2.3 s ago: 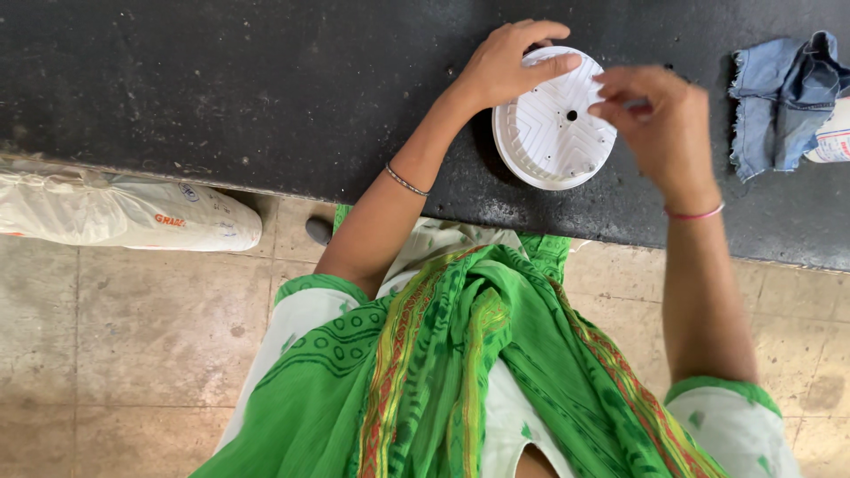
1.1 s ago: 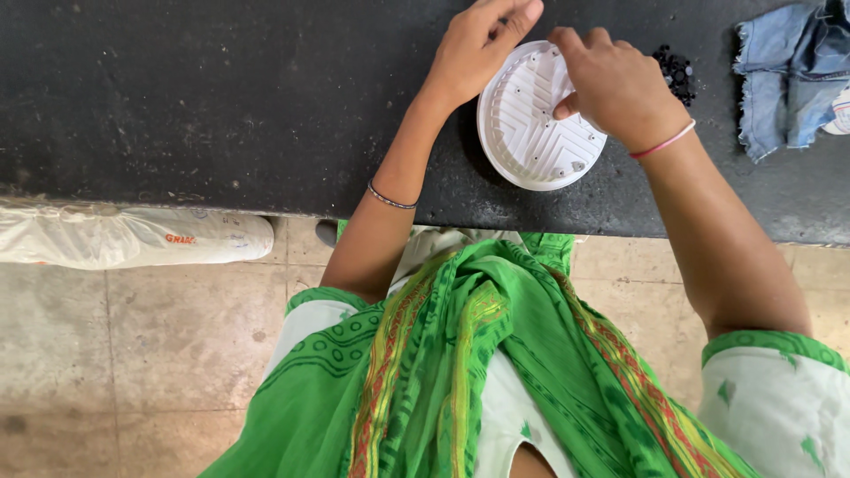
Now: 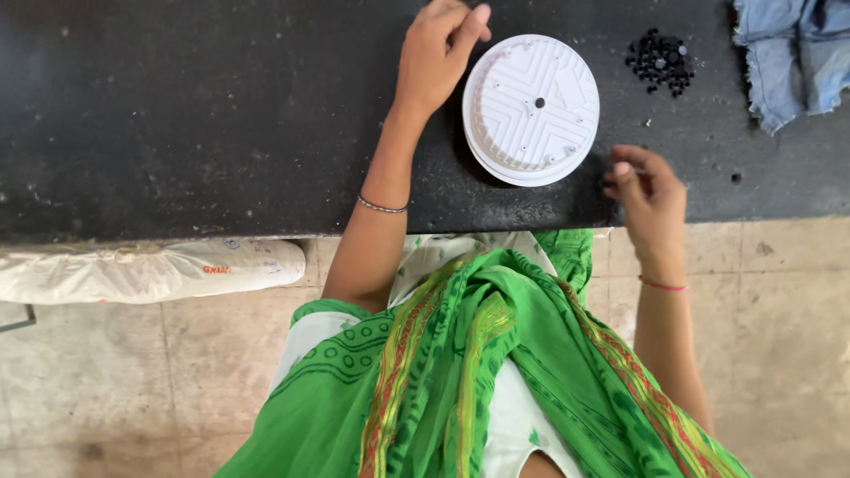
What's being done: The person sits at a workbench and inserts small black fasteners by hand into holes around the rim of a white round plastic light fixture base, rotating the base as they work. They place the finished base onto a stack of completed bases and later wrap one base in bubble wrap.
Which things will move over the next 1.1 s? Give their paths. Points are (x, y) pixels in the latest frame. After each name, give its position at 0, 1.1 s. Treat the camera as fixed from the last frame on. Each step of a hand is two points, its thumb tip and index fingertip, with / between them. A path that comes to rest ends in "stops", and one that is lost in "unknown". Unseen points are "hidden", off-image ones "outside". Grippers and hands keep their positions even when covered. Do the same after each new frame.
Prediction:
left hand: (485, 17)/(477, 33) (497, 45)/(498, 40)
right hand: (619, 163)/(620, 146) (655, 129)/(660, 117)

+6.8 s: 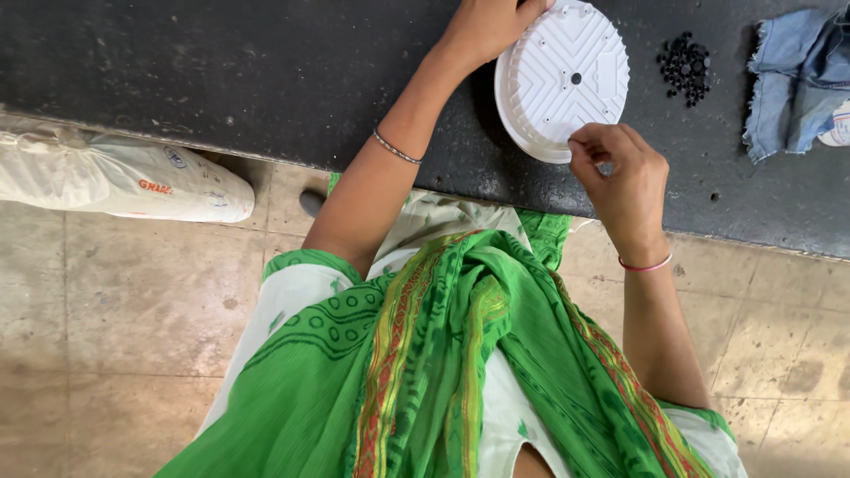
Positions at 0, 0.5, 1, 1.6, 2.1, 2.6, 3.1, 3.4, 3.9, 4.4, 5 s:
small metal screw: (571, 141) (571, 140) (571, 140) (574, 134) (575, 66) outside outside outside outside outside outside
right hand: (574, 147)/(580, 137) (573, 147)/(579, 134) (575, 140)/(583, 135) (578, 138)/(585, 132) (608, 33)/(609, 27) outside outside outside outside outside outside

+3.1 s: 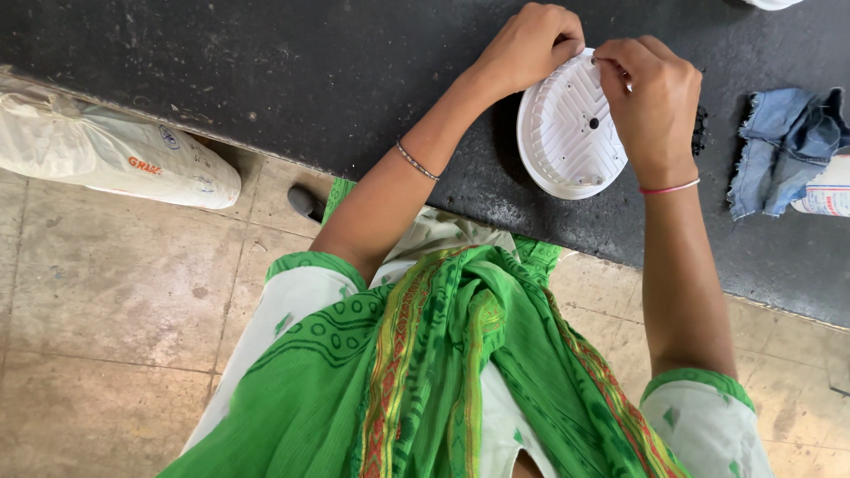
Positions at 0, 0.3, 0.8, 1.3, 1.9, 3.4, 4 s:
small metal screw: (594, 60) (593, 61) (600, 59) (591, 60) (607, 61) (603, 63) (639, 180)
left hand: (578, 45)/(577, 44) (576, 47)/(573, 46) (574, 47)/(570, 46) (573, 50)/(572, 45) (572, 48)/(570, 45) (580, 55)/(577, 50) (582, 65)/(580, 61)
right hand: (612, 65)/(605, 62) (606, 69)/(601, 59) (608, 67)/(607, 58) (600, 68)/(602, 62) (616, 72)/(616, 63) (626, 76)/(627, 69) (666, 194)/(671, 189)

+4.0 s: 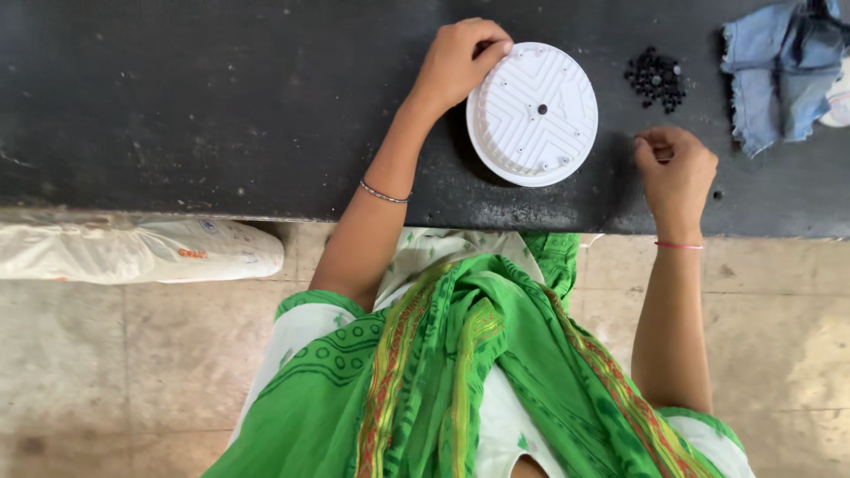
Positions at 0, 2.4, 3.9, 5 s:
white round plastic light base: hidden (591, 119) (565, 110) (557, 114)
right hand: (643, 141)/(647, 135) (588, 193)/(605, 168) (612, 159)/(605, 153) (674, 95)/(677, 83)

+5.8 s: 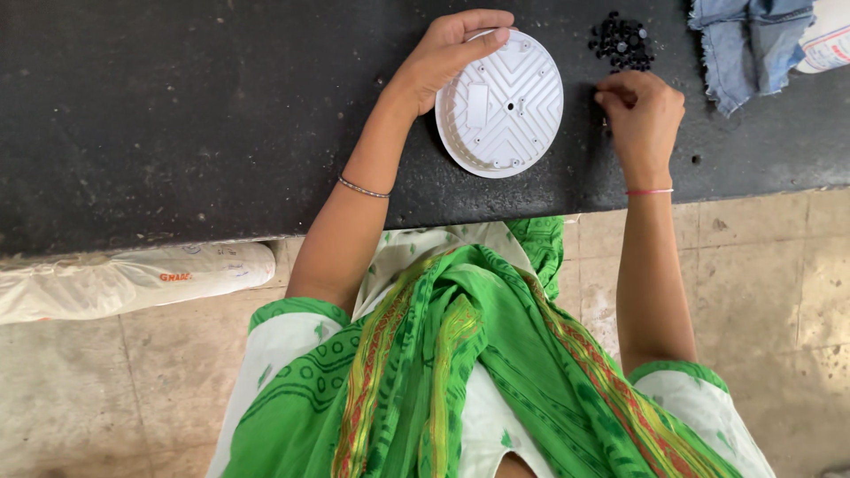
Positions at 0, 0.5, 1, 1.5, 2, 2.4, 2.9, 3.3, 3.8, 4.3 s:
small black rubber plug: (598, 90) (590, 90) (508, 109) stops
small metal screw: (604, 123) (604, 123) (604, 123) (604, 123) (604, 123) (604, 123) (604, 123) (604, 123) (596, 124) (574, 127)
left hand: (504, 37)/(511, 23) (501, 48)/(507, 25) (499, 56)/(503, 24) (498, 54)/(500, 22) (498, 56)/(499, 22) (499, 50)/(503, 13) (496, 47)/(502, 25) (489, 57)/(497, 25) (499, 53)/(499, 27) (495, 55)/(499, 52)
right hand: (604, 97)/(607, 83) (595, 94)/(601, 79) (509, 116)/(504, 99) (506, 116)/(500, 100) (518, 112)/(526, 28) (509, 111)/(505, 16) (504, 104)/(497, 24) (619, 94)/(627, 79) (606, 128)/(608, 120) (578, 130)/(579, 123)

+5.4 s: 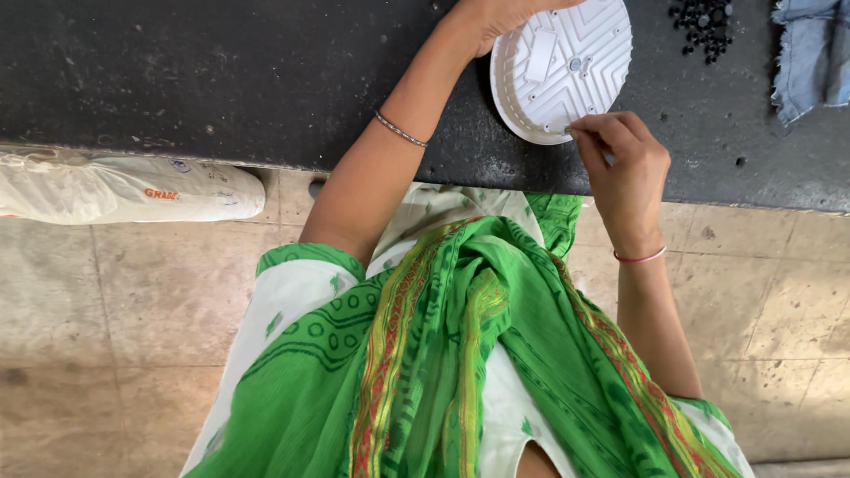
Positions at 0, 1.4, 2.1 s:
small metal screw: (568, 129) (546, 127) (546, 126)
right hand: (579, 132)/(581, 123) (555, 131)/(561, 119) (555, 131)/(561, 121)

